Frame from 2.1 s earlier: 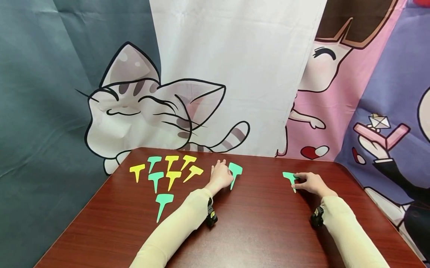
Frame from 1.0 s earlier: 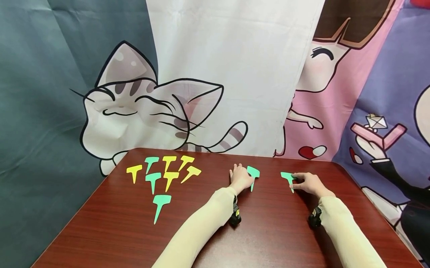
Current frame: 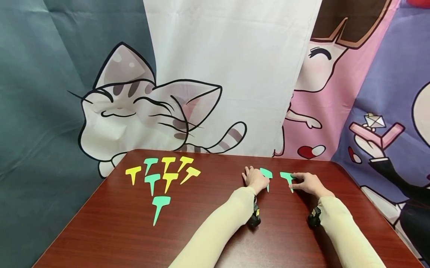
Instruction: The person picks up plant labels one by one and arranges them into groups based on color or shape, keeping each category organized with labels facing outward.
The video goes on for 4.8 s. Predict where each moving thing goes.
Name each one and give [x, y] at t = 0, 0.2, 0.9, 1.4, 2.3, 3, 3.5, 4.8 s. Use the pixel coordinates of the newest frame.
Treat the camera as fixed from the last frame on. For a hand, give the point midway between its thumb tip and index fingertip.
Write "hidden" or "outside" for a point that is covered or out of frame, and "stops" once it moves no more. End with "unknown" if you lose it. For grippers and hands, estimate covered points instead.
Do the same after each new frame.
left hand: [264, 179] [265, 180] [269, 182] [270, 182] [266, 175] [257, 166] [245, 161] [198, 168]

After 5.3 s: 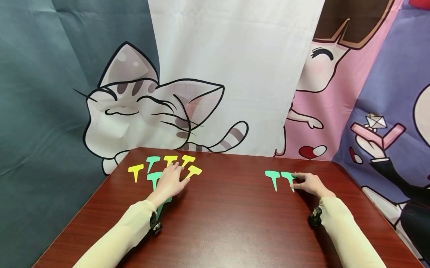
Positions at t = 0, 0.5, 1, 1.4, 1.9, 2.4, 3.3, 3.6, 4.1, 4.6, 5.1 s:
green T-shaped plant label: [163, 203] [163, 203] [163, 203] [163, 203] [163, 200] [162, 200] [163, 199] [164, 199] [166, 197] [167, 196] [170, 193]
left hand: [184, 174] [171, 185] [161, 202] [159, 208] [157, 207] [157, 208] [157, 207] [157, 209] [157, 206] [157, 205] [163, 204]

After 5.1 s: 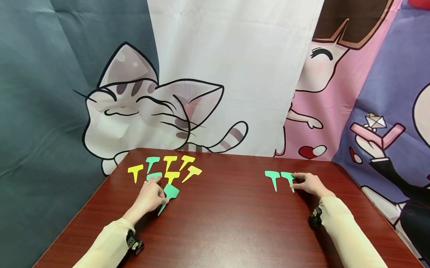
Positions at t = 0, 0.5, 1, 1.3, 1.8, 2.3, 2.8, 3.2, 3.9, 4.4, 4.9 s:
green T-shaped plant label: [170, 194] [180, 189] [192, 184] [199, 182] [207, 178] [216, 174] [226, 173] [233, 173] [244, 173] [250, 173] [254, 174]
left hand: [163, 204] [172, 200] [186, 194] [193, 192] [202, 186] [211, 183] [221, 180] [227, 180] [239, 180] [245, 179] [249, 177]

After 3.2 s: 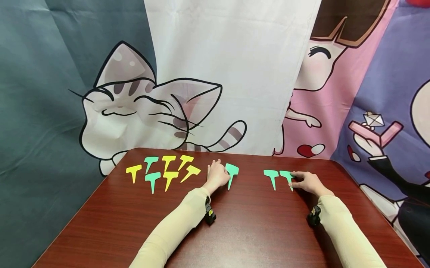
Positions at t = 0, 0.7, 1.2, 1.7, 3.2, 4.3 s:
green T-shaped plant label: [232, 172] [243, 172] [249, 172] [253, 173] [257, 174] [256, 174]
left hand: [225, 179] [237, 179] [244, 179] [248, 176] [253, 178] [249, 177]

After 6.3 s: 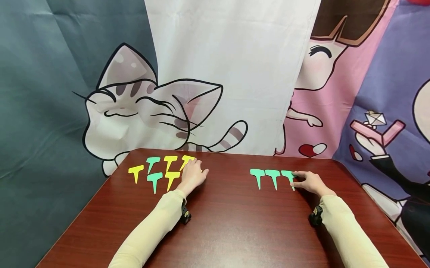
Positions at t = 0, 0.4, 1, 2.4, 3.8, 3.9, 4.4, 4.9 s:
left hand: [203, 166] [192, 167] [177, 170] [154, 183] [149, 183] stops

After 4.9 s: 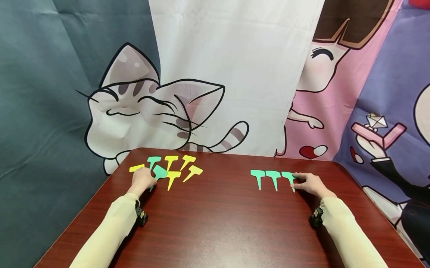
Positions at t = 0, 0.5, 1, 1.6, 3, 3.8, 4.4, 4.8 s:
green T-shaped plant label: [159, 173] [159, 173] [162, 171] [172, 169] [200, 168] [216, 170] [224, 171] [230, 171]
left hand: [149, 183] [150, 184] [154, 182] [164, 181] [194, 178] [210, 178] [220, 177] [224, 174]

